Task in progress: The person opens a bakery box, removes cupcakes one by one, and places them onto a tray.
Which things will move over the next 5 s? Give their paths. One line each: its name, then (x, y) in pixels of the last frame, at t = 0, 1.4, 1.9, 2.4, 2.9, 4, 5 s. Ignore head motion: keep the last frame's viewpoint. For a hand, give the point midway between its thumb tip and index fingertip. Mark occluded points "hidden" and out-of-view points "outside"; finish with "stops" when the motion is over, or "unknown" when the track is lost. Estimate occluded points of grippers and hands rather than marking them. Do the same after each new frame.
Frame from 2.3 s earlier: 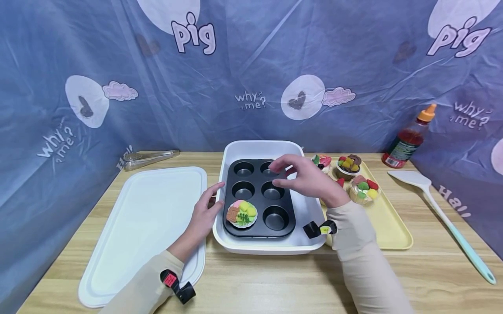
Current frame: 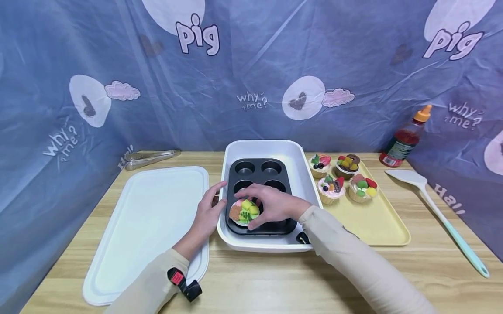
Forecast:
cupcake with yellow fruit and green leaf topping: (244, 213) (245, 214) (246, 211) (247, 207) (263, 188) (344, 201) (345, 219)
right hand: (245, 214) (246, 219) (245, 215) (246, 210) (263, 190) (345, 199) (347, 219)

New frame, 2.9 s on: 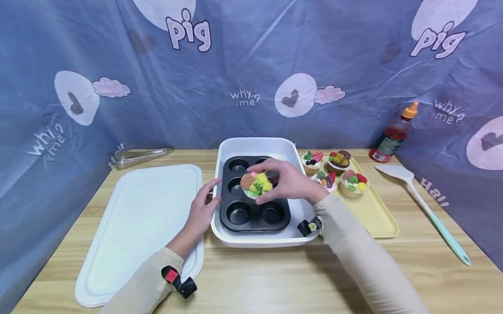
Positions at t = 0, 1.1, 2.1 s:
cupcake with yellow fruit and green leaf topping: (257, 185) (336, 197) (337, 214)
right hand: (257, 188) (337, 195) (338, 214)

